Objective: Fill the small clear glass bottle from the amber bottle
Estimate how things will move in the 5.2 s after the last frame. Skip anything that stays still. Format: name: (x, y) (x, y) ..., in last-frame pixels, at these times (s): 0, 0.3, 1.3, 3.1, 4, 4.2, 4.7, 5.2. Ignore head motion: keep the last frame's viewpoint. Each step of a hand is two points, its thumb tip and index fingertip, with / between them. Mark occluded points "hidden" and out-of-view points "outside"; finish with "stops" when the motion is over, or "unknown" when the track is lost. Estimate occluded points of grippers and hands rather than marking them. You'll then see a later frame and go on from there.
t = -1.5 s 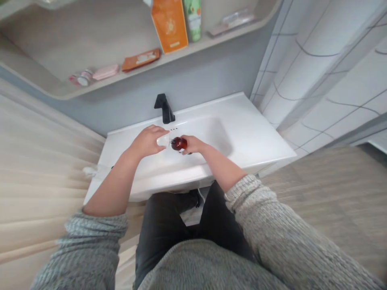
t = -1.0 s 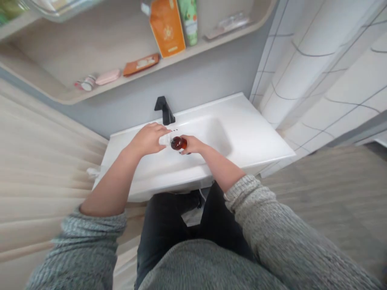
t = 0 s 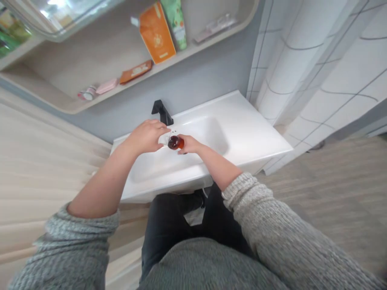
amber bottle with white label: (176, 143) (176, 144) (177, 145) hidden (249, 124) stops
small clear glass bottle: (164, 139) (164, 139) (155, 142) (160, 156) (167, 157) (172, 156) stops
white pump top with tube: hidden hidden hidden (104, 194) (104, 194) (104, 194) (102, 193) (110, 179)
left hand: (164, 144)/(174, 133) (163, 144)/(174, 134) (163, 148)/(159, 132) (164, 160)/(158, 150) (163, 159)/(161, 160) (140, 161)/(141, 160) (113, 187)/(106, 191) (118, 177)/(115, 176)

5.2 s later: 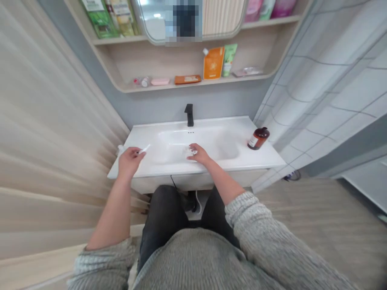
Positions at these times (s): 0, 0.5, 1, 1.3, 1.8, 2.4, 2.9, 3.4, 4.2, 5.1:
small clear glass bottle: (191, 152) (190, 153) (189, 154) (191, 156) (191, 172) (194, 177) (195, 174) (192, 180) (188, 174) (187, 175)
white pump top with tube: (141, 151) (177, 147) (186, 150) (184, 152) (186, 172) (187, 177) (187, 174) (187, 176) (185, 169) (183, 170)
left hand: (145, 153)/(141, 152) (178, 148)/(179, 145) (184, 152)/(190, 148) (184, 155)/(183, 155) (185, 169)/(180, 172) (184, 180)/(192, 175) (185, 179)/(189, 169) (186, 181)/(195, 173) (187, 176)/(183, 166) (184, 187)/(181, 171)
right hand: (187, 159)/(189, 148) (188, 160)/(188, 148) (186, 159)/(187, 147) (185, 163)/(186, 148) (187, 180)/(184, 164) (188, 189)/(186, 171) (189, 187)/(190, 167) (188, 191)/(188, 169) (185, 188)/(188, 165) (183, 188)/(186, 165)

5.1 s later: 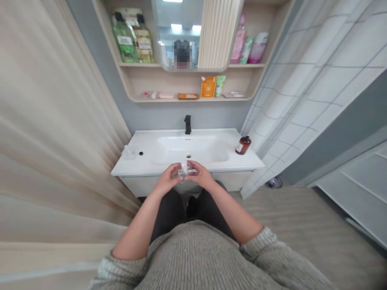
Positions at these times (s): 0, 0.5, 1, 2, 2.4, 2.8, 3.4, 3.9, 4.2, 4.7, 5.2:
amber bottle with white label: (243, 145) (243, 145) (243, 145) (243, 145) (243, 145) (243, 145) (242, 145) (201, 146) (193, 150) stops
small clear glass bottle: (186, 171) (129, 165) (125, 162) stops
white pump top with tube: (184, 165) (124, 159) (120, 158) stops
small black bottle cap: (141, 153) (141, 153) (141, 153) (141, 152) (140, 152) (149, 154) (151, 154) (151, 155) (153, 155) (189, 140) (191, 145)
left hand: (184, 177)/(181, 166) (136, 166)/(124, 160) (130, 165)/(113, 160) (146, 157)/(145, 153) (144, 157)/(144, 155) (152, 153)/(150, 154) (153, 154)/(151, 154) (153, 155)/(151, 153) (155, 157)/(153, 155) (191, 142)/(191, 140) (191, 145)/(193, 144)
right hand: (184, 179)/(185, 162) (198, 165)/(198, 161) (206, 159)/(205, 157) (206, 161)/(206, 161) (206, 161)/(205, 160) (236, 150)/(251, 149) (234, 147)/(243, 146) (196, 149)/(200, 144) (188, 155)/(192, 148) (188, 158)/(192, 150) (188, 158)/(192, 151)

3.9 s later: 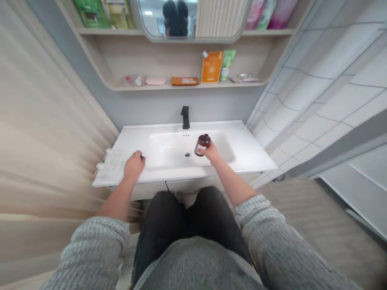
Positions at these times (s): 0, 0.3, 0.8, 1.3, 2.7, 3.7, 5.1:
amber bottle with white label: (203, 145) (192, 150) (192, 152) (191, 153) (191, 153) (130, 150) (127, 151)
small black bottle cap: (142, 157) (145, 157) (189, 140) (191, 144) (191, 145) (125, 140) (120, 141)
left hand: (144, 158)/(142, 155) (147, 160)/(145, 157) (191, 142)/(190, 139) (190, 145)/(193, 143) (192, 146)/(189, 147) (131, 139)/(126, 141) (110, 170)/(85, 170)
right hand: (196, 149)/(201, 142) (186, 156)/(191, 147) (187, 159)/(191, 150) (186, 160)/(191, 151) (185, 160)/(188, 151) (187, 155)/(186, 155) (202, 155)/(211, 161)

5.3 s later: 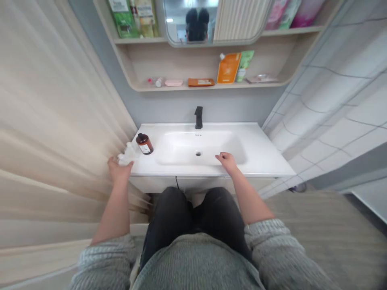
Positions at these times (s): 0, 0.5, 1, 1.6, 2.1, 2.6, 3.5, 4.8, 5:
small clear glass bottle: (126, 161) (184, 173) (200, 185) (198, 186) (196, 190) (195, 186) (256, 163) (265, 151) (266, 153)
white pump top with tube: (121, 157) (180, 165) (195, 177) (193, 177) (188, 181) (186, 176) (131, 167) stops
left hand: (132, 162)/(117, 155) (186, 174)/(181, 164) (195, 180)/(199, 169) (192, 181)/(192, 166) (194, 186)/(193, 168) (191, 178)/(187, 168) (136, 166)/(132, 167) (132, 165)/(130, 164) (135, 143)/(131, 140)
right hand: (214, 154)/(222, 161) (202, 170)/(201, 158) (198, 194)/(196, 173) (193, 197)/(194, 174) (191, 201)/(192, 175) (190, 198)/(193, 174) (250, 164)/(264, 160) (259, 153)/(278, 147) (263, 153)/(282, 148)

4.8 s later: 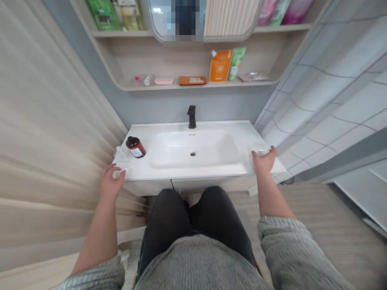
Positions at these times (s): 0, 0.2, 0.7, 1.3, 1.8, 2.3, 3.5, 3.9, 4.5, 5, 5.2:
amber bottle with white label: (136, 147) (136, 147) (140, 150) (199, 193) (198, 197) (197, 199) (203, 189) (209, 182) (208, 179) (194, 177) (191, 177)
small black bottle cap: (130, 139) (130, 139) (136, 140) (196, 187) (195, 197) hidden (165, 169) (142, 151) (142, 146) stops
left hand: (124, 170)/(121, 169) (125, 148)/(121, 144) (141, 142)/(136, 144) (199, 185)/(198, 186) (201, 193)/(192, 193) (198, 189)/(193, 189) (166, 168)/(163, 166) (146, 152)/(145, 152) (157, 151)/(158, 147) (200, 185)/(193, 168) (200, 186)/(190, 169)
right hand: (253, 151)/(270, 145) (256, 151)/(274, 146) (255, 155)/(269, 149) (188, 203)/(192, 179) (189, 210)/(193, 191) (187, 211)/(191, 193) (196, 201)/(201, 182) (201, 192)/(206, 176) (199, 188)/(205, 173) (188, 189)/(194, 168) (185, 195)/(195, 164)

